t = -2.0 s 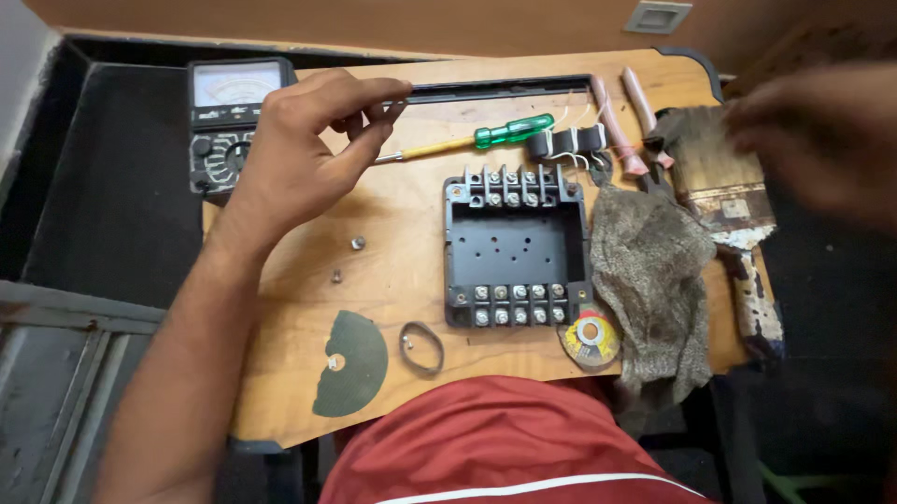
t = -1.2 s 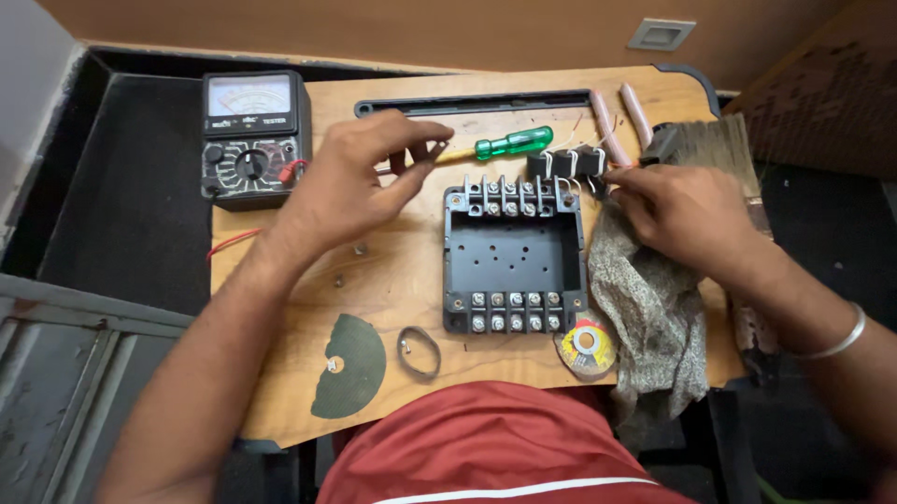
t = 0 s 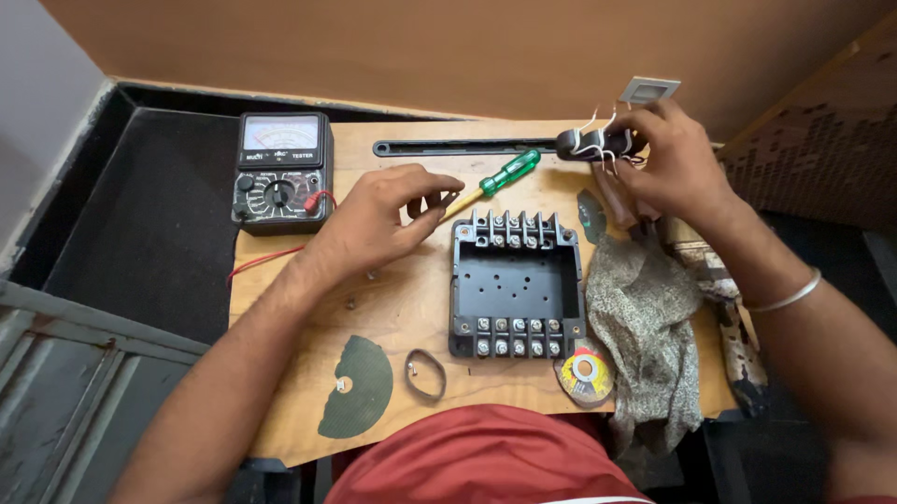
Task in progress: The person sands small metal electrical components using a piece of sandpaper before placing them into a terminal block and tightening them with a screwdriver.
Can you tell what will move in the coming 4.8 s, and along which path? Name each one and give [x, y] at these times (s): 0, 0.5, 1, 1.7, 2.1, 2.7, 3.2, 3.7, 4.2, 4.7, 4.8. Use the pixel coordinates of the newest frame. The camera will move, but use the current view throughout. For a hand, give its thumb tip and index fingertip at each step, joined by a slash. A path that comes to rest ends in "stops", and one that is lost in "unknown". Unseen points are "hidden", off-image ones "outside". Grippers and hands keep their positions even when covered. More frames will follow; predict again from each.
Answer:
small dark green sandpaper piece: [591, 216] [591, 216] [586, 213] [596, 200] [527, 204] [508, 232] [509, 232] [502, 248] [501, 243] [494, 252] [493, 247]
small flat metal contact strip: hidden hidden hidden [467, 207] [501, 220] [493, 243] stops
black coil assembly with white wires: [594, 144] [615, 147] [596, 175] stops
left hand: [439, 211]/[459, 186] [437, 216]/[456, 193] [434, 217]/[453, 193] [456, 223]/[464, 208] [492, 241]/[504, 216] [489, 257]/[503, 235] [484, 261]/[493, 245] [485, 260]/[495, 246] [480, 260]/[490, 245] stops
right hand: [614, 166]/[613, 134] [624, 169]/[654, 135] [593, 224]/[606, 209] [609, 197]/[618, 190] [562, 203]/[562, 230] [523, 230]/[523, 220] [525, 238]/[529, 214] [524, 249]/[525, 240] [523, 246]/[523, 238] [520, 250]/[520, 242] [515, 246]/[514, 238]

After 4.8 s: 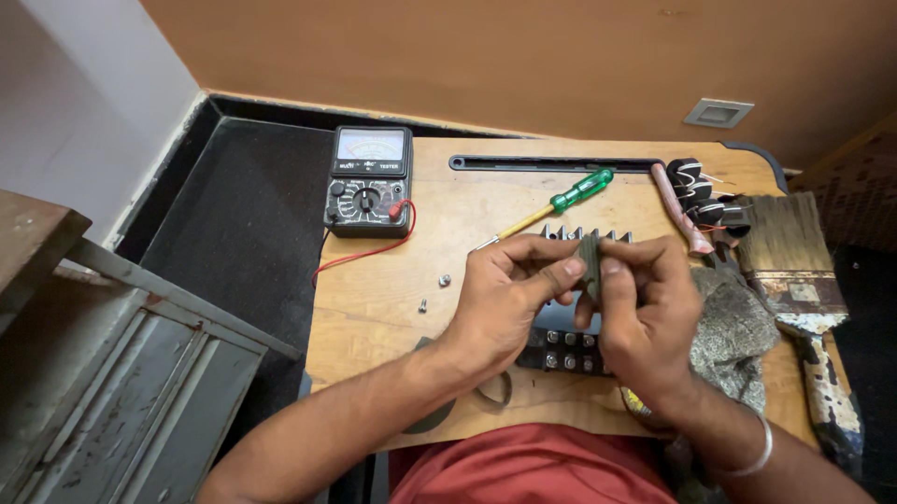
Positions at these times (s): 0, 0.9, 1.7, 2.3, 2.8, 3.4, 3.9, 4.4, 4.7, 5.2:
small dark green sandpaper piece: [590, 260] [597, 256] [585, 269] [600, 250] [607, 248] [588, 275] [586, 281] [580, 280] [587, 268] [584, 274]
left hand: [577, 267]/[582, 253] [576, 277]/[583, 266] [571, 270]/[578, 260] [575, 274]/[583, 262] [578, 279]/[586, 269] [570, 274]/[580, 264] [576, 281]/[581, 273] [568, 270]/[575, 261] stops
right hand: [609, 260]/[608, 253] [616, 259]/[618, 253] [609, 266]/[611, 262] [616, 262]/[620, 256] [617, 262]/[622, 258] [612, 280]/[617, 274] [611, 273]/[616, 269] stops

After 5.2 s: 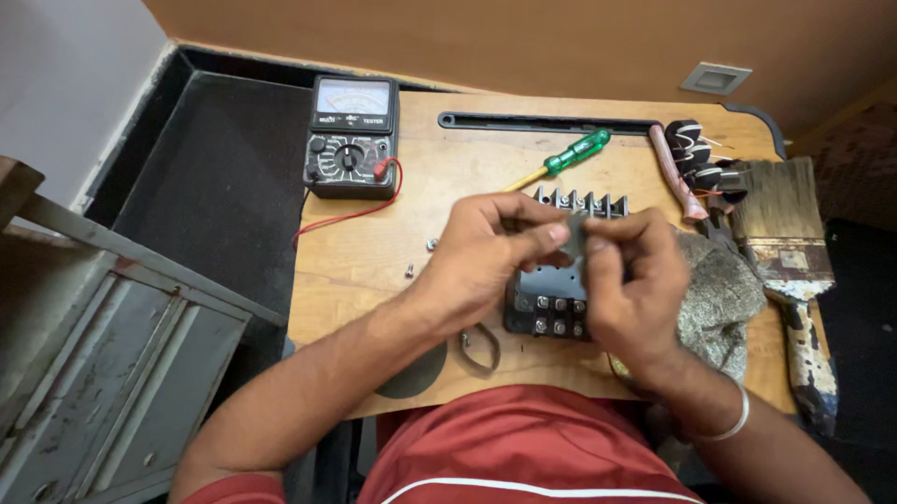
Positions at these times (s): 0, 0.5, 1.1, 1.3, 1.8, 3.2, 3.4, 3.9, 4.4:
small dark green sandpaper piece: [576, 237] [575, 240] hidden hidden hidden [627, 194] [597, 207] [576, 236] [578, 236]
small flat metal contact strip: hidden hidden [555, 197] [558, 199] [560, 214] [568, 201] [571, 203] [579, 209] hidden
left hand: [558, 235]/[567, 223] [563, 229]/[572, 221] [541, 210]/[548, 201] [549, 211]/[556, 198] [550, 224]/[556, 215] [561, 212]/[565, 203] [568, 232]/[569, 221] [563, 222]/[570, 212] [564, 231]/[570, 218]
right hand: [602, 236]/[605, 231] [604, 234]/[607, 233] [825, 166]/[830, 130] [769, 178]/[769, 140] [768, 149]/[769, 103] [634, 206]/[627, 135] [609, 223]/[616, 189] [596, 257]/[595, 242] [596, 255]/[605, 240]

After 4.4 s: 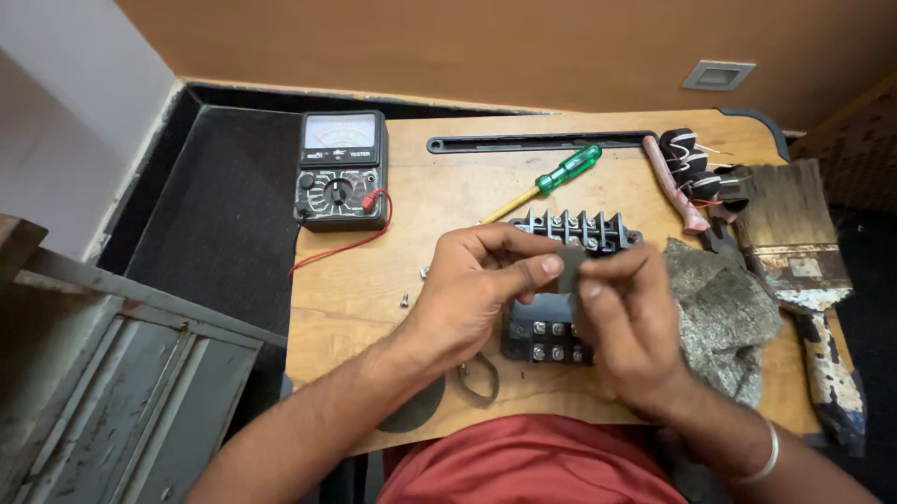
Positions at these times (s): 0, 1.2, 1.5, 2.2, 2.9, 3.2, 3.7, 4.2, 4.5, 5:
small dark green sandpaper piece: [569, 269] [584, 268] [595, 248] [624, 221] [590, 238] [623, 240] [589, 262] [580, 270] [579, 270] [574, 287]
left hand: [553, 267]/[560, 251] [561, 276]/[567, 262] [559, 277]/[566, 264] [558, 277]/[566, 266] [567, 275]/[578, 299] [554, 262]/[556, 285] [557, 267]/[570, 260] [562, 277]/[567, 275] [560, 280]/[565, 277] [549, 268]/[563, 269]
right hand: [590, 288]/[597, 273] [602, 283]/[616, 275] [613, 267]/[626, 259] [639, 233]/[613, 231] [612, 255]/[593, 272] [629, 252]/[621, 215] [600, 250]/[604, 279] [598, 258]/[607, 285] [598, 258]/[608, 284] [588, 274]/[597, 298]

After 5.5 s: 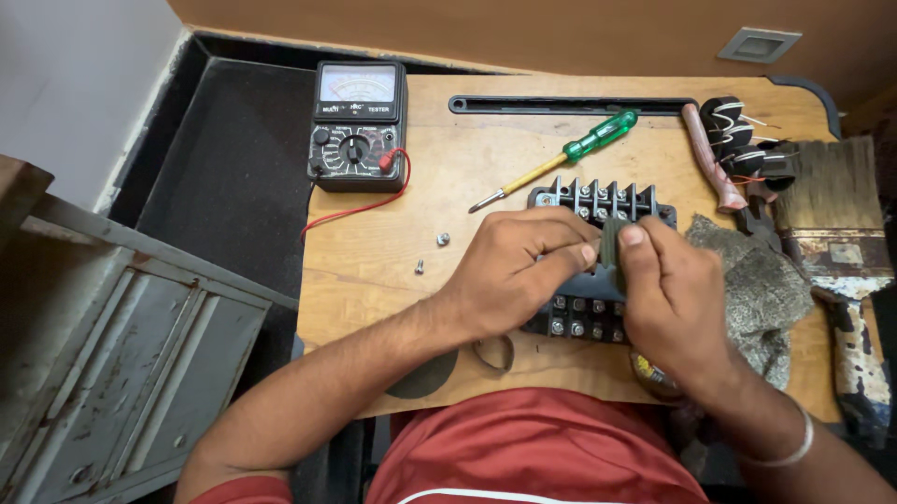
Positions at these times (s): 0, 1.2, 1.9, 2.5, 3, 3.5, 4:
small flat metal contact strip: [596, 245] [595, 238] [596, 237] [596, 238] [594, 242] [604, 233] [605, 228]
right hand: [632, 228]/[634, 261] [631, 228]/[632, 262] [638, 224]/[633, 260] [636, 231]/[631, 266] [633, 237]/[631, 273] [635, 242]/[628, 280] [629, 249]/[626, 279]

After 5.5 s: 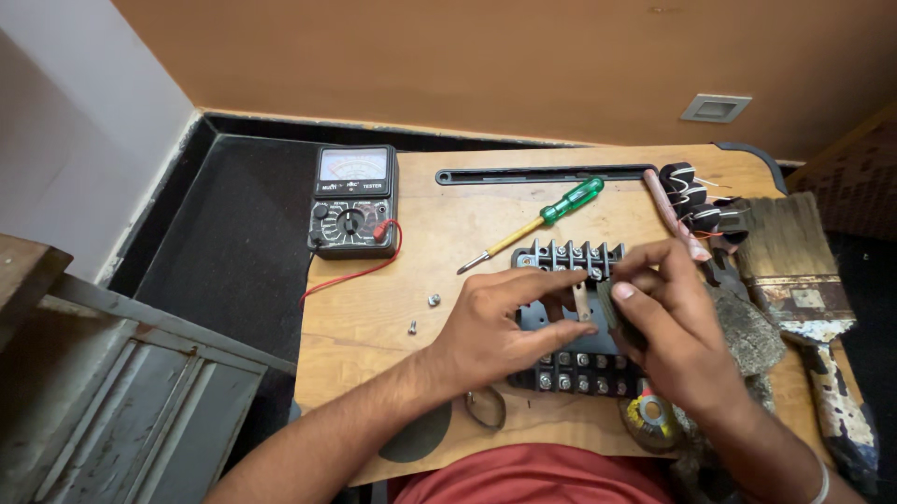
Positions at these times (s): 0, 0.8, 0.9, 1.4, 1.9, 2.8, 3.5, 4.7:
small dark green sandpaper piece: [617, 311] [596, 302] [597, 301] [607, 304] [595, 296] [583, 321] [586, 316] [590, 297]
left hand: [583, 332]/[582, 277] [574, 324]/[587, 273] [576, 327]/[589, 276] [570, 312]/[581, 271] [572, 312]/[585, 300] [565, 308]/[579, 297] [561, 312]/[574, 301] [561, 314]/[575, 306]
right hand: [626, 291]/[626, 273] [611, 297]/[619, 284] [613, 291]/[622, 278] [621, 289]/[630, 276] [608, 283]/[613, 272] [593, 305]/[603, 300] [594, 305]/[600, 298] [600, 286]/[608, 286]

